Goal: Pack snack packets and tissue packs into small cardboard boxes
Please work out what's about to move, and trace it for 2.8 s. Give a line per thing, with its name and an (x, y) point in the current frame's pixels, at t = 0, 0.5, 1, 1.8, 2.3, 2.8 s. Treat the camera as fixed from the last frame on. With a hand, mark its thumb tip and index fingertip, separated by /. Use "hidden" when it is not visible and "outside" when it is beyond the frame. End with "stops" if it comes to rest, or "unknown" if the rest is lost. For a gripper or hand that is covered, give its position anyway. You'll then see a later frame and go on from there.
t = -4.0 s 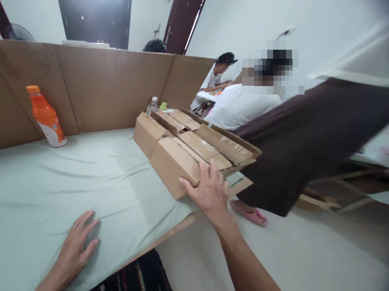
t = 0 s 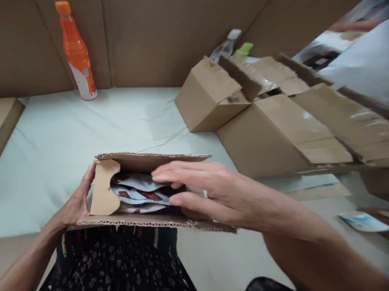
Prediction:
small cardboard box with torn flaps: (155, 192) (146, 194) (126, 180) hidden hidden hidden
small open cardboard box: (211, 95) (211, 95) (211, 95) (211, 95) (204, 88) (164, 118)
bunch of pink and white snack packets: (141, 194) (134, 192) (149, 24) (114, 79) stops
left hand: (108, 220)/(93, 161) (110, 217)/(95, 165) (93, 212)/(70, 170) unknown
right hand: (170, 195)/(151, 188) (158, 187)/(157, 200) (167, 49)/(164, 63) (157, 128)/(154, 129) (214, 87)/(229, 68) (184, 123)/(176, 122)

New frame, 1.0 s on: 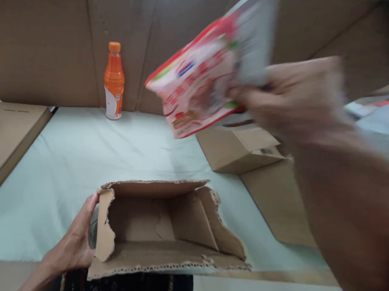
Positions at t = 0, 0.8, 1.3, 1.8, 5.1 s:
small cardboard box with torn flaps: (164, 226) hidden hidden hidden outside
small open cardboard box: (237, 150) (237, 150) (242, 133) (206, 162) (147, 205)
bunch of pink and white snack packets: (210, 73) (149, 106) stops
right hand: (223, 96)/(211, 105) (187, 162)/(182, 161) (253, 133)/(270, 118) (229, 170)/(216, 165) (217, 130)/(202, 128)

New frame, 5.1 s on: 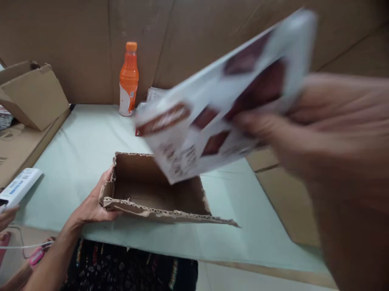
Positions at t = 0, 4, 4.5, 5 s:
small open cardboard box: (158, 190) hidden (57, 81) (57, 81)
small open cardboard box: hidden (168, 169) (66, 108) (71, 108)
taped cardboard box: (289, 202) (289, 202) (339, 198) (280, 194)
white snack packet with brown squares: (225, 101) (164, 108) stops
orange and clear snack packet: hidden (201, 77) (167, 125) (167, 125)
left hand: (122, 212)/(113, 163) (125, 199)/(102, 154) (68, 123)/(30, 120) (129, 172)/(117, 141)
right hand: (226, 116)/(213, 115) (220, 91)/(217, 89) (323, 176)/(344, 174) (286, 189)/(273, 178)

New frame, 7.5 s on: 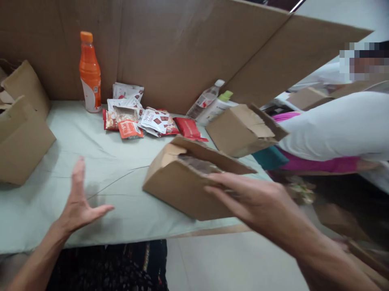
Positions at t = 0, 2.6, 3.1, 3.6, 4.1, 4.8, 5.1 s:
taped cardboard box: (191, 179) (62, 112) stops
small cardboard box with notched flaps: (243, 131) (237, 133) (241, 145) (246, 161) (252, 177) (142, 209) (143, 202)
bunch of colourful snack packets: (198, 165) (151, 101) stops
purple tissue pack: hidden hidden hidden hidden hidden (152, 212) (148, 201)
left hand: (108, 204)/(77, 160) (88, 171)/(72, 156) (90, 179)/(83, 165) (90, 179)/(88, 171) (89, 177)/(84, 165) (106, 231)/(95, 170) (108, 231)/(96, 171)
right hand: (212, 185)/(203, 186) (241, 122)/(237, 127) unknown

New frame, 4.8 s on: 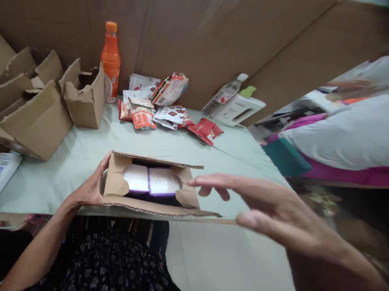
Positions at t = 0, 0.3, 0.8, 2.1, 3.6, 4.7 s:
small cardboard box with notched flaps: (152, 186) (154, 181) (153, 182) (150, 177) (134, 155) (127, 158)
purple tissue pack: (164, 182) (159, 179) (246, 108) (180, 131) stops
purple tissue pack: (136, 179) (136, 179) (136, 179) (282, 92) (209, 144) (209, 144)
right hand: (205, 207)/(179, 186) (159, 191)/(146, 172) (242, 119)/(264, 76) (225, 153)/(223, 133) (146, 178)/(149, 179) (147, 175)/(147, 175)

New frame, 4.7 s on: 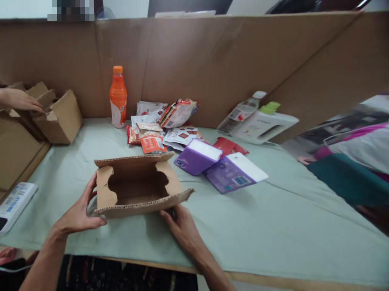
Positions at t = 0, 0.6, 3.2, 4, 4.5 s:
small cardboard box with notched flaps: (139, 186) (120, 180) (121, 195) (133, 200) (130, 197)
bunch of colourful snack packets: (179, 113) (179, 113) (195, 103) (154, 130) (155, 129)
left hand: (107, 219)/(97, 170) (97, 201)/(94, 172) (89, 220)/(77, 175) (108, 209)/(107, 208) (103, 205)/(106, 201)
right hand: (162, 208)/(162, 207) (148, 215)/(148, 200) (200, 121)/(222, 103) (174, 138)/(179, 127) (167, 159)/(171, 148)

